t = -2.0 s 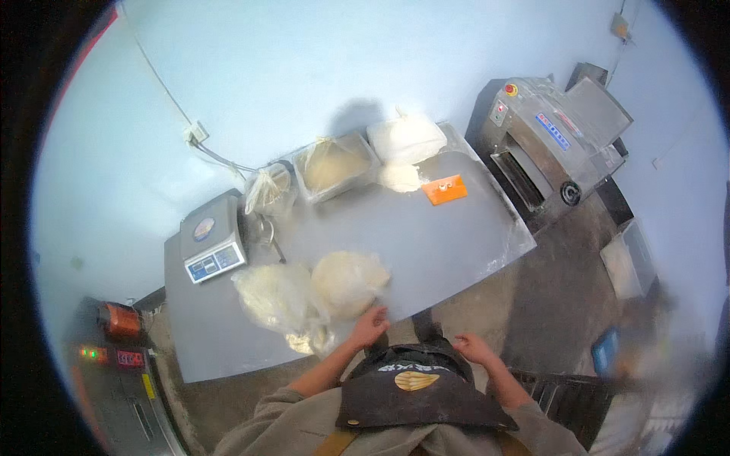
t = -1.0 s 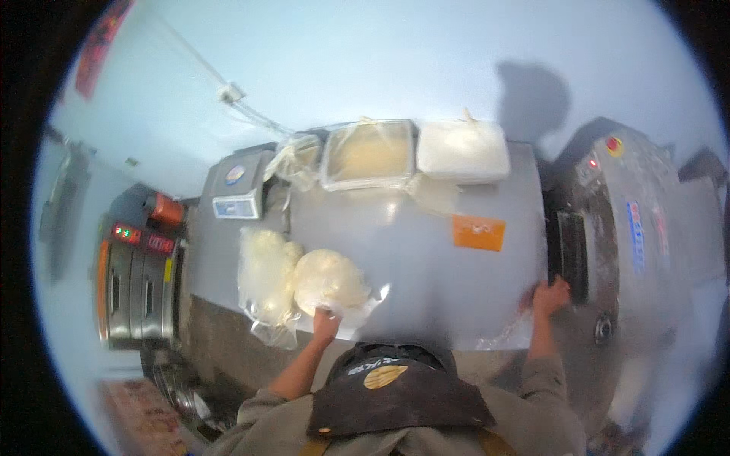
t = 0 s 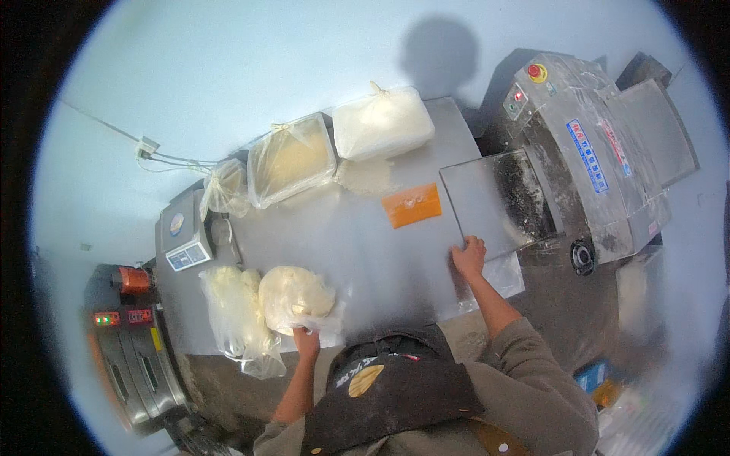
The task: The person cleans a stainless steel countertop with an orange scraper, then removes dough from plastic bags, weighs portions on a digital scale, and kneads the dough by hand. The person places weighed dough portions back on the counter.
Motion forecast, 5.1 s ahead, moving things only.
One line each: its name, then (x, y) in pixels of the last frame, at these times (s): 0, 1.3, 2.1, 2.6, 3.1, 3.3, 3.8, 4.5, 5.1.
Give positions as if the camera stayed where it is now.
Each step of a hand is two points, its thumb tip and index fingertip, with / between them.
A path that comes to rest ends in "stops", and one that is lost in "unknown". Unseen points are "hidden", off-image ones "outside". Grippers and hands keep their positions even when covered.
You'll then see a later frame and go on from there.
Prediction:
orange plastic dough scraper: (412, 205) (433, 196) (522, 164) (473, 177) (511, 189) (479, 194) (495, 213) (505, 221) (493, 202)
left hand: (317, 328)/(308, 322) (326, 331)/(312, 323) (323, 322)/(313, 314) (322, 321)/(314, 314) (327, 319)/(312, 315) (329, 318)/(310, 314) stops
right hand: (454, 249)/(467, 238) (442, 210)/(445, 197) (524, 175)/(530, 165) (478, 189)/(481, 186) (511, 205)/(516, 201) (483, 205)/(486, 201) (499, 226)/(500, 220) (499, 219)/(501, 220) (488, 197)/(487, 198)

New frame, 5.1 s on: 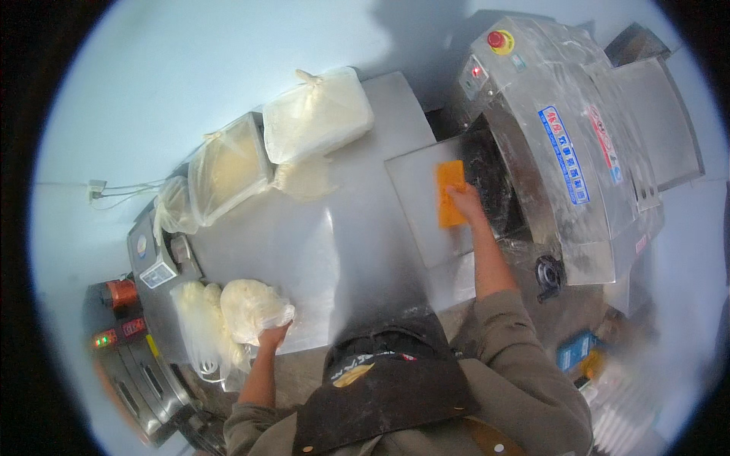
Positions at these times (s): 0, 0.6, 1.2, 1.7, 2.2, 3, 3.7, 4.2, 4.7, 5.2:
orange plastic dough scraper: (452, 193) (412, 185) (427, 187) (434, 215) (427, 216) (447, 224) (436, 219) (411, 274) (400, 284) (348, 210)
right hand: (447, 186)/(447, 185) (409, 179)/(413, 178) (424, 183)/(428, 178) (430, 210)/(431, 206) (429, 211)/(431, 208) (444, 222)/(445, 218) (436, 217)/(438, 213) (414, 275)/(417, 271) (395, 283)/(399, 279) (344, 208)/(348, 205)

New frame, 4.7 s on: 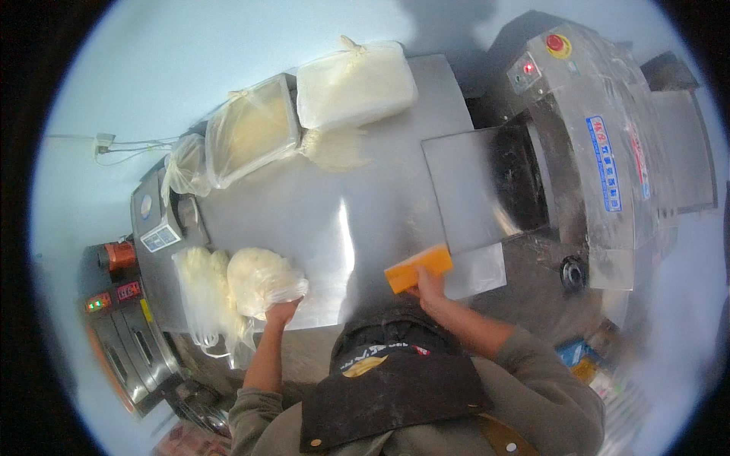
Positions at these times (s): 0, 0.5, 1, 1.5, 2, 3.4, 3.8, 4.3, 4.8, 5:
orange plastic dough scraper: (419, 268) (375, 187) (367, 238) (344, 160) (364, 188) (385, 234) (380, 254) (386, 260) stops
left hand: (302, 300)/(285, 292) (304, 297)/(291, 284) (305, 299)/(293, 291) (308, 291)/(297, 279) (304, 290)/(288, 281) (374, 324)/(387, 309) (368, 317)/(374, 311) (362, 293)/(373, 288) (348, 258)/(362, 245) (338, 236)/(350, 217)
right hand: (415, 267)/(418, 263) (372, 183)/(375, 181) (368, 231)/(365, 237) (341, 149)/(342, 153) (362, 183)/(365, 185) (400, 228)/(390, 220) (395, 243)/(383, 238) (404, 249)/(390, 238) (407, 251)/(395, 235) (408, 254)/(397, 238)

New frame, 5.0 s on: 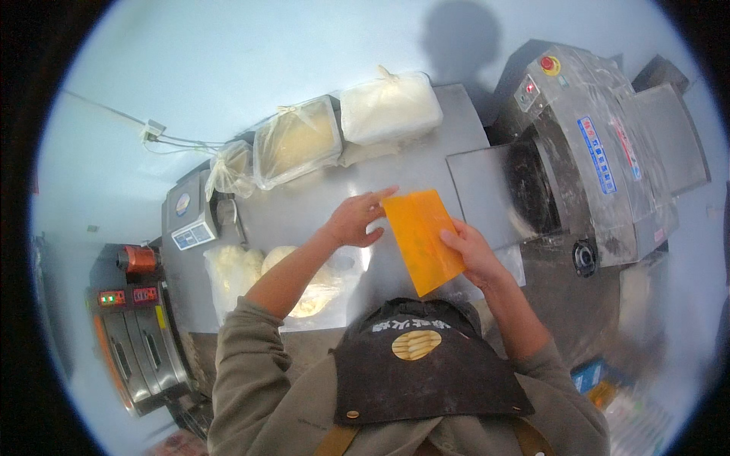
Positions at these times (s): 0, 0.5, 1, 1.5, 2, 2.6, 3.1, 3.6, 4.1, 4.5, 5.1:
orange plastic dough scraper: (424, 241) (435, 220) (427, 226) (423, 234) (425, 244) (427, 250) (425, 256) (427, 263) (434, 242) (432, 225) (431, 231)
left hand: (376, 228)/(389, 210) (355, 218)/(360, 216) (397, 298)/(401, 279) (398, 312)/(408, 295) (404, 322)/(400, 311) (405, 306)/(417, 295) (397, 286)/(410, 273) (388, 263)/(399, 252) (372, 249)/(361, 251) (388, 298)/(383, 284) (392, 301)/(394, 289)
right hand: (441, 232)/(430, 223) (444, 230)/(452, 225) (436, 225)/(448, 225) (426, 234)/(442, 228) (436, 235)/(445, 236) (436, 240)/(448, 242) (433, 249)/(446, 245) (430, 255)/(448, 251) (439, 236)/(454, 237) (439, 223)/(450, 223) (436, 225)/(449, 227)

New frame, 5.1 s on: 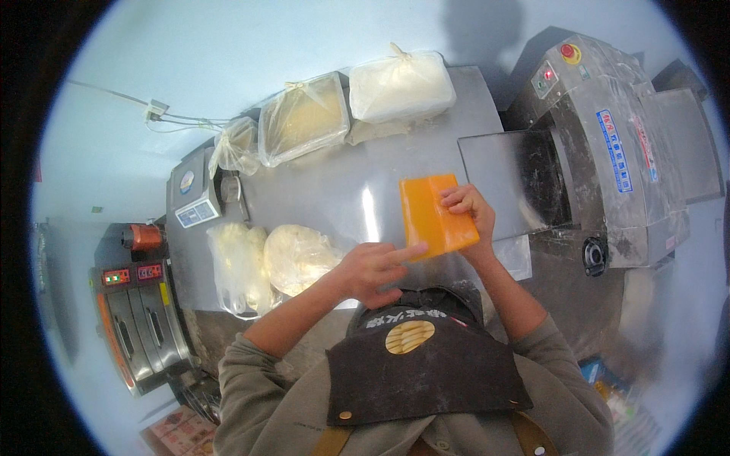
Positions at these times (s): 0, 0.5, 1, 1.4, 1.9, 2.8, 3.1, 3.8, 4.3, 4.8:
orange plastic dough scraper: (438, 217) (433, 234) (427, 236) (410, 228) (385, 236) (382, 231) (383, 231) (404, 232) (408, 221) (411, 225)
left hand: (394, 287)/(397, 275) (391, 273)/(402, 257) (370, 233)/(364, 225) (304, 214)/(339, 191) (299, 225)/(347, 196) (325, 231)/(346, 198) (325, 228)/(346, 199) (300, 223)/(355, 199) (300, 227)/(356, 195) (302, 219)/(360, 194)
right hand: (444, 211)/(458, 213) (438, 225)/(453, 229) (434, 230)/(448, 232) (420, 240)/(428, 232) (398, 246)/(399, 231) (398, 246)/(395, 229) (398, 246)/(396, 227) (413, 249)/(415, 228) (417, 232)/(419, 216) (420, 240)/(425, 223)

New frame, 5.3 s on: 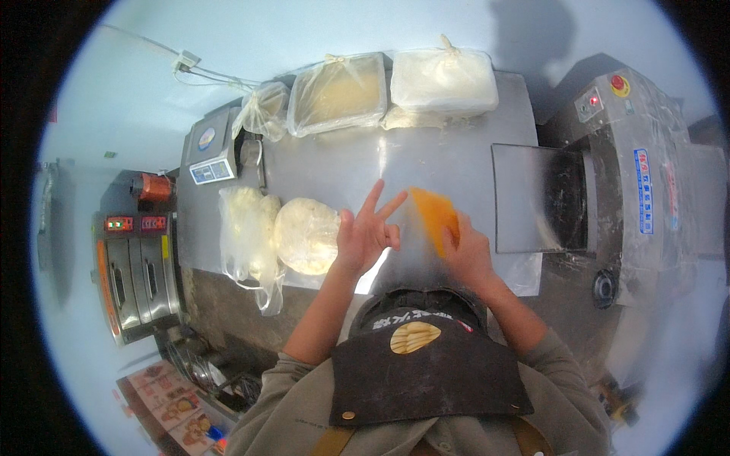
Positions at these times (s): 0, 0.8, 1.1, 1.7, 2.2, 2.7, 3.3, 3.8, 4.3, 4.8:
orange plastic dough scraper: (436, 220) (436, 223) (437, 235) (449, 234) (451, 212) (432, 232) (418, 243) (430, 266) (411, 153) (400, 171)
left hand: (338, 208)/(384, 182) (376, 217)/(381, 181) (370, 199)/(406, 193) (385, 191)/(381, 169) (375, 200)/(377, 172) (367, 193)/(392, 185) (381, 230)/(386, 223) (372, 289)/(375, 286) stops
right hand: (444, 232)/(452, 213) (448, 233)/(453, 216) (445, 234)/(447, 219) (456, 237)/(463, 222) (458, 216)/(465, 202) (439, 239)/(446, 225) (429, 251)/(426, 234) (430, 277)/(416, 266) (427, 156)/(419, 147) (400, 176)/(398, 171)

